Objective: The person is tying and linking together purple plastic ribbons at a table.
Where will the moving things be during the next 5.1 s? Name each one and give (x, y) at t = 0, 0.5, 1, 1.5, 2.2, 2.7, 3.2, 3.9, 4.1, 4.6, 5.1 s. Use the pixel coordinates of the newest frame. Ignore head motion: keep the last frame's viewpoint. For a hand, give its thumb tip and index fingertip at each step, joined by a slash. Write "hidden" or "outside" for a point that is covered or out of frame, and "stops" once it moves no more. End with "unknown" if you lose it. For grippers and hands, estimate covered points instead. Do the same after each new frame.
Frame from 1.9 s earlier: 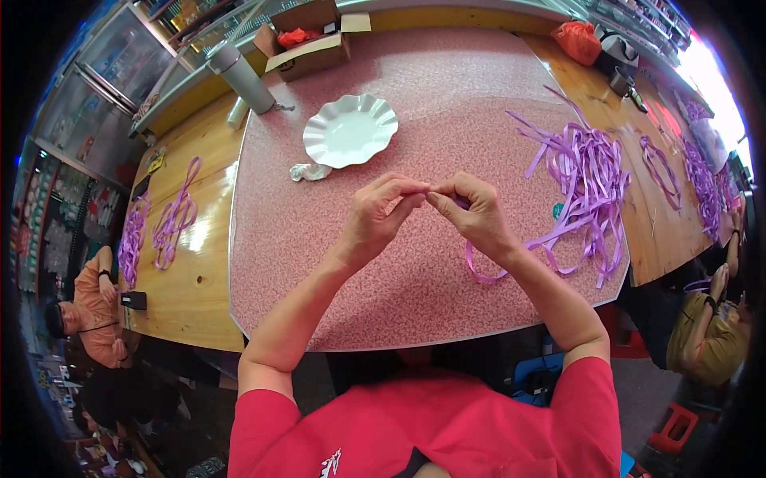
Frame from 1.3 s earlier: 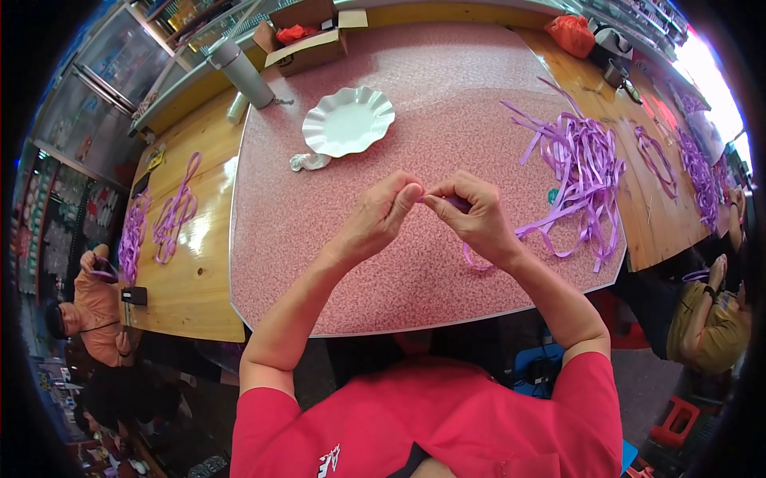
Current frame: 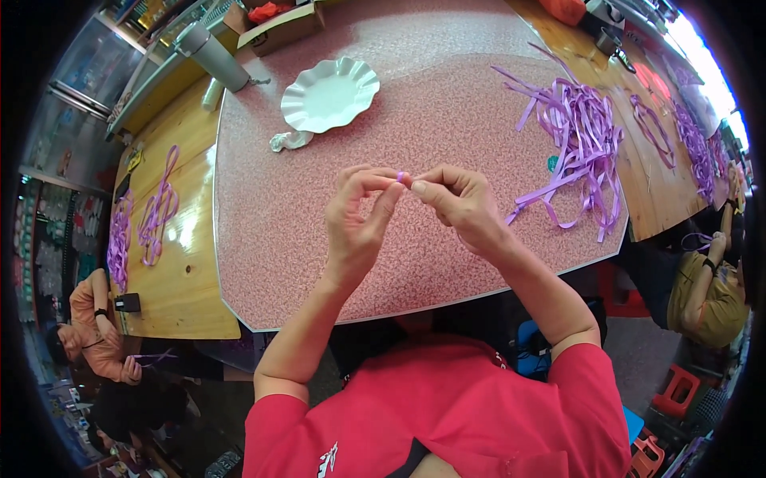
purple ribbon strand: (403, 178) (462, 242) (462, 238) (406, 175) (399, 184) (405, 186) (430, 195) (449, 192) (451, 194) (473, 242) (472, 247)
left hand: (393, 184)/(391, 181) (403, 206)/(407, 200) (400, 201)/(404, 195) (397, 190)/(394, 185) (399, 191)/(401, 181) (404, 193)/(399, 191) (400, 189)/(406, 177) (404, 197)/(398, 188) (405, 199)/(400, 191) (412, 204)/(405, 196) (415, 203)/(408, 196)
right hand: (414, 187)/(413, 190) (411, 183)/(412, 198) (411, 180)/(411, 195) (411, 172)/(404, 174) (411, 191)/(411, 184) (414, 186)/(414, 186) (423, 174)/(417, 184) (420, 197)/(418, 189) (422, 196)/(419, 193) (423, 199)/(422, 197) (428, 204)/(424, 198)

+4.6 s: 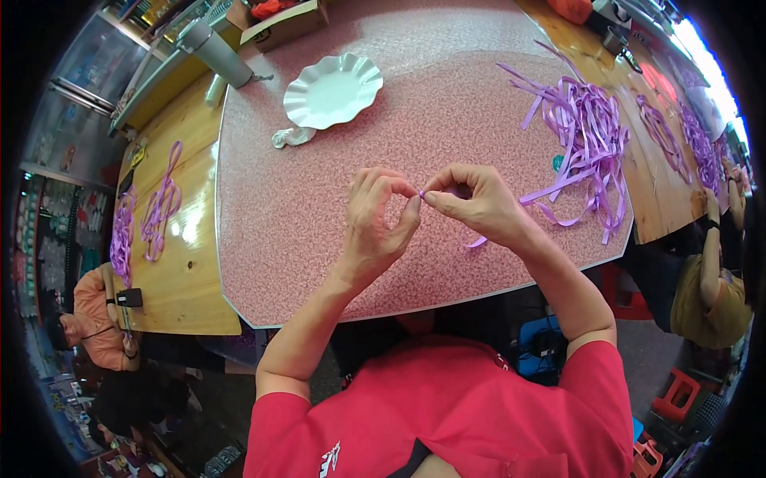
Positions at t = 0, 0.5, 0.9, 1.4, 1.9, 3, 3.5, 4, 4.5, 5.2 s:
purple ribbon strand: (476, 243) (476, 248) (475, 242) (466, 249) (388, 186) (452, 189) (407, 210) (388, 220) (391, 215) (428, 216)
left hand: (415, 202)/(409, 194) (418, 201)/(412, 194) (420, 206)/(416, 192) (409, 216)/(402, 211) (435, 248)/(438, 193) (415, 217)/(420, 226) (357, 212)/(366, 219) (373, 215)/(382, 226) (375, 214)/(385, 219) (373, 218)/(381, 210)
right hand: (427, 198)/(425, 196) (431, 202)/(428, 196) (435, 194)/(432, 196) (423, 211)/(425, 214) (415, 193)/(403, 195) (447, 192)/(438, 154) (431, 221)/(424, 208) (402, 224)/(399, 215) (384, 235)/(376, 204) (396, 218)/(394, 213)

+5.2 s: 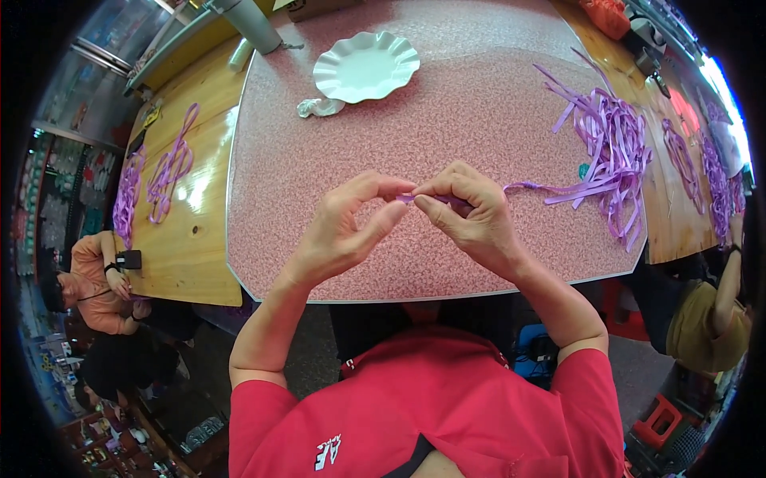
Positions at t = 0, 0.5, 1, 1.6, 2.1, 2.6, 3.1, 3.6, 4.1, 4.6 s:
purple ribbon strand: (455, 204) (450, 205) (421, 198) (431, 181) (427, 173) (480, 261) (438, 193) (425, 194) (469, 209) (467, 247)
left hand: (399, 199)/(407, 192) (408, 208)/(405, 196) (401, 210)/(403, 209) (421, 202)/(424, 194) (417, 197)/(419, 188) (419, 215)/(422, 209) (418, 199)/(420, 199) (420, 193)/(418, 190) (428, 205)/(427, 207) (434, 198)/(433, 187)
right hand: (421, 202)/(419, 197) (422, 205)/(424, 200) (437, 197)/(435, 193) (438, 187)/(435, 192) (443, 177)/(434, 183) (433, 192)/(430, 204) (436, 189)/(428, 192) (433, 202)/(434, 194) (439, 209)/(443, 200) (449, 191)/(444, 200)

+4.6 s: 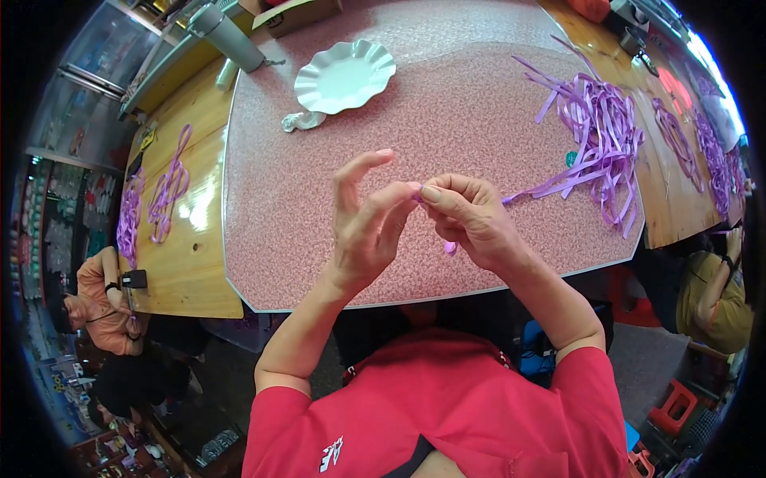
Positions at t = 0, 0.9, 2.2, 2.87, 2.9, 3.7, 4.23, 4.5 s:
purple ribbon strand: (450, 246) (455, 200) (468, 204) (466, 236) (466, 236) (450, 234) (447, 229) (443, 242)
left hand: (414, 199)/(410, 189) (409, 201)/(403, 193) (427, 208)/(423, 200) (434, 216)/(427, 195) (435, 216)/(429, 192) (415, 207)/(412, 192) stops
right hand: (427, 191)/(424, 201) (426, 202)/(422, 191) (439, 205)/(438, 196) (449, 201)/(451, 203) (447, 202)/(451, 206) (428, 200)/(435, 203) (429, 203)/(427, 191) (428, 205)/(425, 197)

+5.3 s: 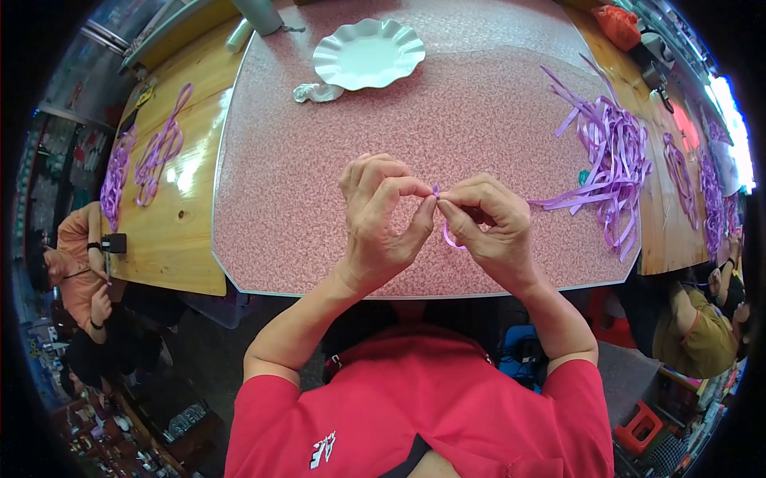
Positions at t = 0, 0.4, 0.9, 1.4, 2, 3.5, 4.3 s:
purple ribbon strand: (448, 237) (442, 234) (444, 228) (463, 217) (475, 227) (451, 234) (448, 229)
left hand: (428, 200)/(424, 191) (426, 204)/(419, 193) (424, 198)/(422, 191) (425, 200)/(425, 194) (429, 199)/(425, 192) (437, 206)/(440, 191) (438, 208)/(440, 192)

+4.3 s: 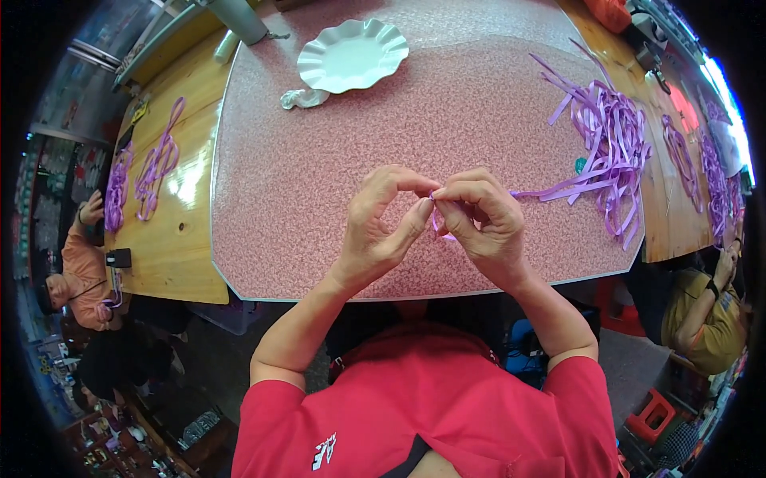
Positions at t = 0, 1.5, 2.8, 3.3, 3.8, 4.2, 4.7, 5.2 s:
purple ribbon strand: (439, 227) (491, 192) (457, 215) (446, 236) (443, 237) (436, 240) (439, 233) (456, 215)
left hand: (428, 206)/(429, 190) (404, 218)/(408, 208) (421, 214)/(419, 206) (421, 213)/(421, 206) (416, 217)/(422, 204) (418, 213)/(419, 211) (419, 210)/(408, 205) (421, 209)/(416, 196)
right hand: (443, 206)/(439, 195) (428, 220)/(429, 208) (433, 217)/(437, 207) (436, 211)/(438, 203) (435, 212)/(435, 203) (433, 209)/(427, 211) (439, 208)/(438, 202) (438, 214)/(440, 204)

